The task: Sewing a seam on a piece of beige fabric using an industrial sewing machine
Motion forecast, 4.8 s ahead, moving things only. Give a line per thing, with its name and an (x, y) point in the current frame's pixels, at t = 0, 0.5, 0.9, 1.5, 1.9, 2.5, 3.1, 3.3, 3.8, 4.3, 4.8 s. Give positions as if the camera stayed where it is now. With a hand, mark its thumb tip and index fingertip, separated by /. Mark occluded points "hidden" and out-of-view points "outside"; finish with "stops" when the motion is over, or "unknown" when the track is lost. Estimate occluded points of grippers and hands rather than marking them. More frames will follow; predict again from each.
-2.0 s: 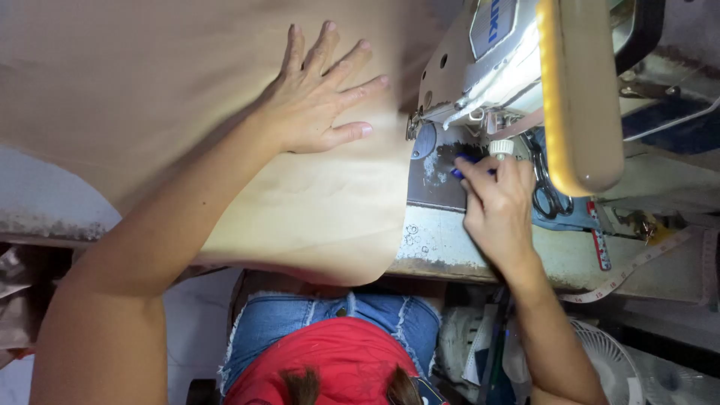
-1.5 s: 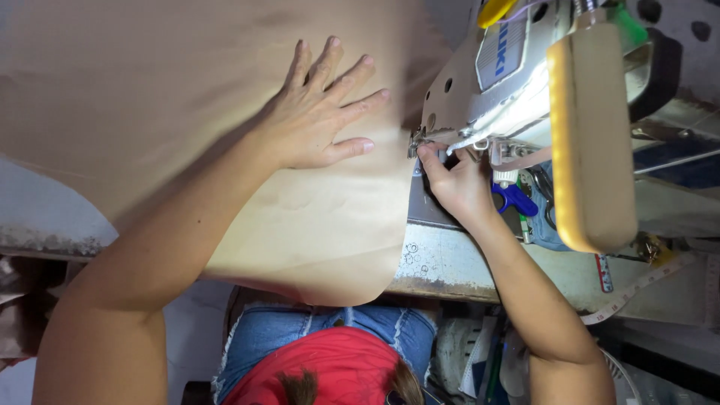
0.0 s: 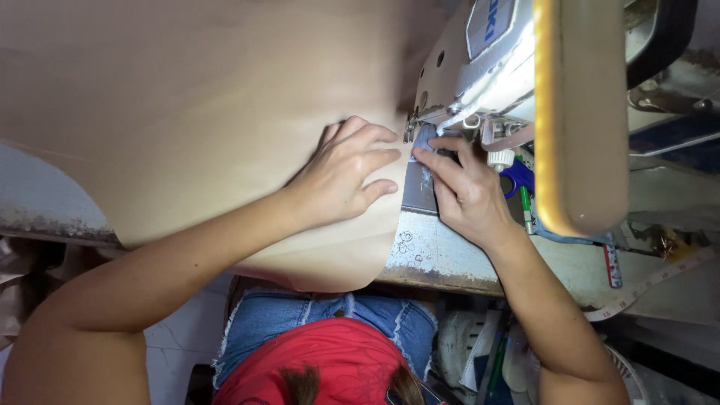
beige satin fabric: (236, 113) (242, 111) (241, 112) (234, 101) (230, 100) (226, 130) (223, 135) (223, 135) (227, 135) (230, 128) (244, 126)
left hand: (394, 187)/(399, 161) (394, 204)/(393, 184) (390, 226)/(383, 208) (368, 160)/(368, 155) (371, 172)/(372, 166) (381, 236)/(380, 209) (383, 227)/(380, 210) (383, 224)/(377, 214) (382, 219)/(374, 214) (382, 206)/(375, 207) (377, 187)/(368, 197)
right hand: (438, 167)/(419, 154) (438, 171)/(415, 149) (439, 169)/(421, 146) (436, 169)/(420, 151) (409, 195)/(390, 173) (409, 239)/(401, 243) (417, 199)/(403, 186) (418, 201)/(408, 193) (395, 214)/(402, 211) (416, 198)/(405, 196) (432, 197)/(415, 203)

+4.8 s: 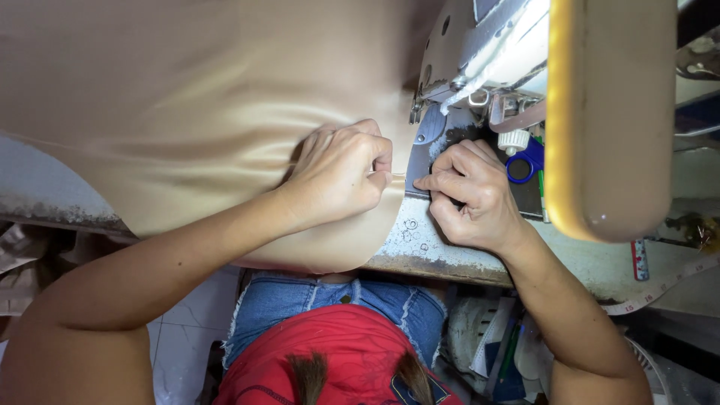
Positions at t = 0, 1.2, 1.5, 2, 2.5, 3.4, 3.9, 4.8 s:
beige satin fabric: (236, 107) (232, 106) (231, 107) (228, 102) (227, 97) (239, 94) (227, 89) (236, 71)
left hand: (379, 172)/(369, 182) (382, 173)/(371, 185) (378, 173)/(372, 183) (370, 177)/(382, 172) (364, 194)/(386, 187) (365, 192)/(383, 188) (366, 184)/(386, 182) (378, 150)/(396, 151)
right hand: (437, 182)/(419, 189) (432, 193)/(397, 188) (430, 197)/(396, 187) (429, 202)/(396, 189) (427, 203)/(399, 189) (438, 198)/(414, 191) (434, 191)/(403, 170) (437, 177)/(409, 147)

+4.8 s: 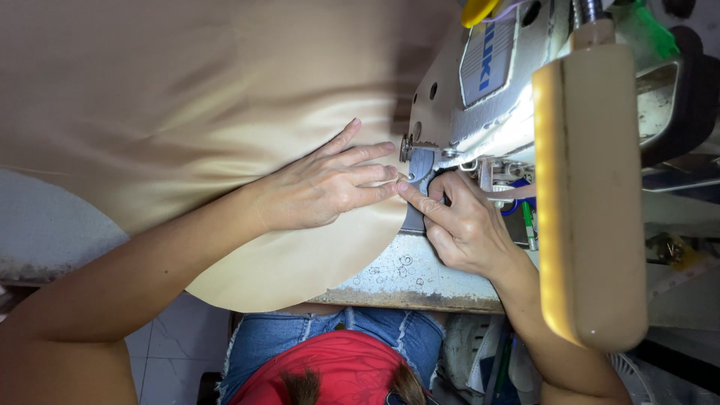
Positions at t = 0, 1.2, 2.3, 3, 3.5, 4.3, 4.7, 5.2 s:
beige satin fabric: (231, 124) (233, 123) (230, 122) (231, 110) (235, 108) (235, 111) (237, 111) (247, 112)
left hand: (371, 193)/(388, 191) (366, 191)/(386, 190) (362, 188)/(390, 187) (371, 173)/(387, 175) (372, 169)/(382, 174) (372, 169)/(386, 171) (371, 168)/(382, 171) (384, 195)/(392, 169)
right hand: (428, 214)/(401, 187) (435, 195)/(407, 168) (433, 203)/(407, 183) (435, 200)/(407, 175) (437, 196)/(408, 166) (432, 195)/(405, 163) (437, 201)/(412, 168) (446, 194)/(421, 164)

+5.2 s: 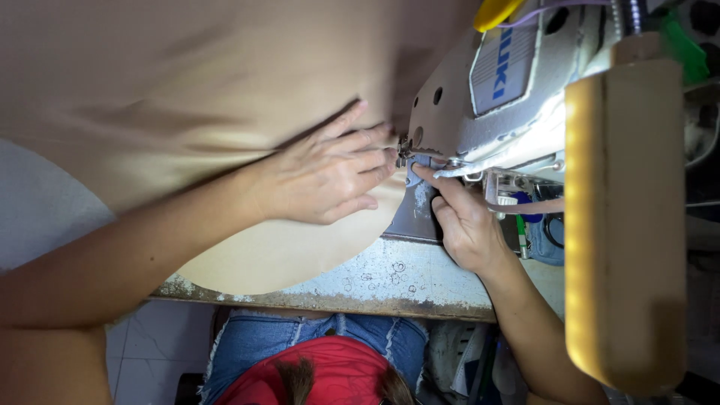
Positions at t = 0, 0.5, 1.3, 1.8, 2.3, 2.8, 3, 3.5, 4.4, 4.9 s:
left hand: (378, 202)/(386, 175) (391, 190)/(383, 192) (382, 190)/(381, 194) (394, 208)/(382, 194) (382, 221)/(383, 198) (378, 213)/(380, 194) (380, 213)/(379, 195) (384, 207)/(385, 193) (393, 198)/(383, 192) (398, 187)/(383, 187)
right hand: (440, 203)/(415, 171) (445, 199)/(426, 183) (438, 204)/(407, 178) (438, 199)/(405, 171) (441, 196)/(419, 173) (434, 196)/(404, 163) (434, 197)/(407, 163) (419, 197)/(410, 188) (398, 195)/(403, 196) (433, 189)/(425, 185)

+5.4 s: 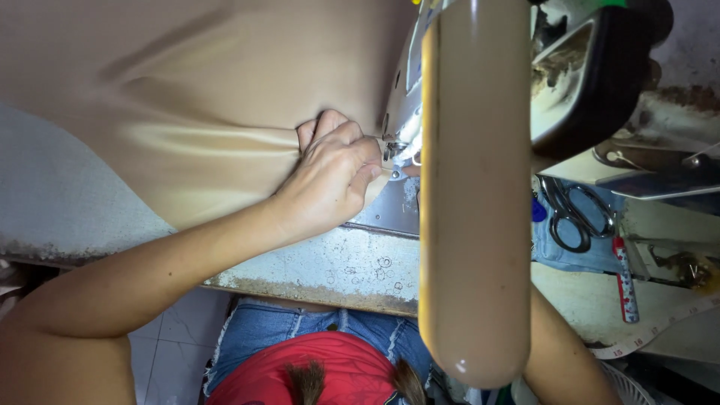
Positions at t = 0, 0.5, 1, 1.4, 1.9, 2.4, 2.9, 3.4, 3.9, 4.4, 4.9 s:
beige satin fabric: (225, 92) (220, 90) (222, 91) (218, 90) (210, 99) (216, 99) (218, 96) (220, 97) (216, 96) (206, 98) (210, 100)
left hand: (380, 169)/(371, 176) (376, 165)/(366, 174) (370, 164)/(367, 169) (345, 197)/(358, 185) (347, 215)/(375, 189) (345, 214)/(375, 192) (345, 212)/(376, 192) (344, 211)/(378, 191) (342, 211)/(377, 190) (346, 210)/(376, 189) (352, 207)/(381, 184)
right hand: (421, 179)/(422, 173) (418, 189)/(413, 181) (422, 187)/(408, 174) (422, 190)/(400, 177) (423, 185)/(388, 174) (426, 204)/(390, 188) (431, 202)/(395, 179) (428, 207)/(392, 187) (425, 207)/(386, 188) (426, 208)/(384, 182) (430, 205)/(387, 177)

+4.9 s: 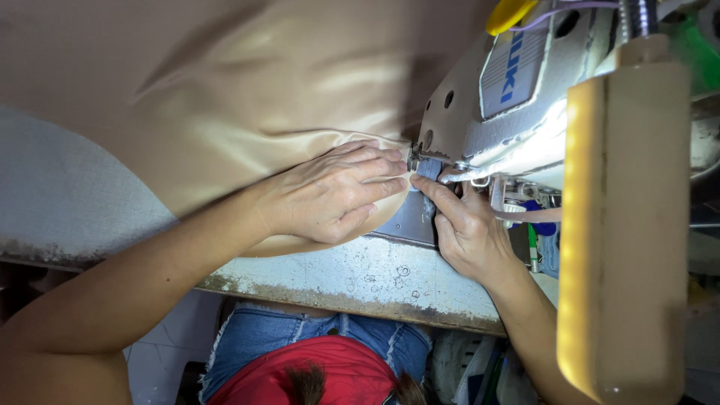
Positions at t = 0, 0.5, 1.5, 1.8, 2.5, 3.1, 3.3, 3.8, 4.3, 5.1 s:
beige satin fabric: (242, 96) (239, 98) (224, 102) (221, 123) (233, 116) (231, 121) (231, 123) (234, 126) (229, 128) (229, 130)
left hand: (378, 210)/(406, 188) (384, 207)/(411, 183) (367, 245)/(389, 200) (379, 274)/(390, 210) (385, 214)/(401, 190) (392, 218)/(404, 188) (391, 216)/(406, 188) (390, 210)/(401, 186) (384, 219)/(391, 202) (398, 205)/(389, 205)
right hand: (451, 210)/(411, 182) (448, 208)/(414, 177) (445, 204)/(415, 177) (445, 205)/(414, 175) (450, 204)/(419, 177) (447, 198)/(422, 173) (448, 199)/(422, 174) (446, 200)/(421, 172) (439, 200)/(419, 184) (400, 201)/(404, 203)

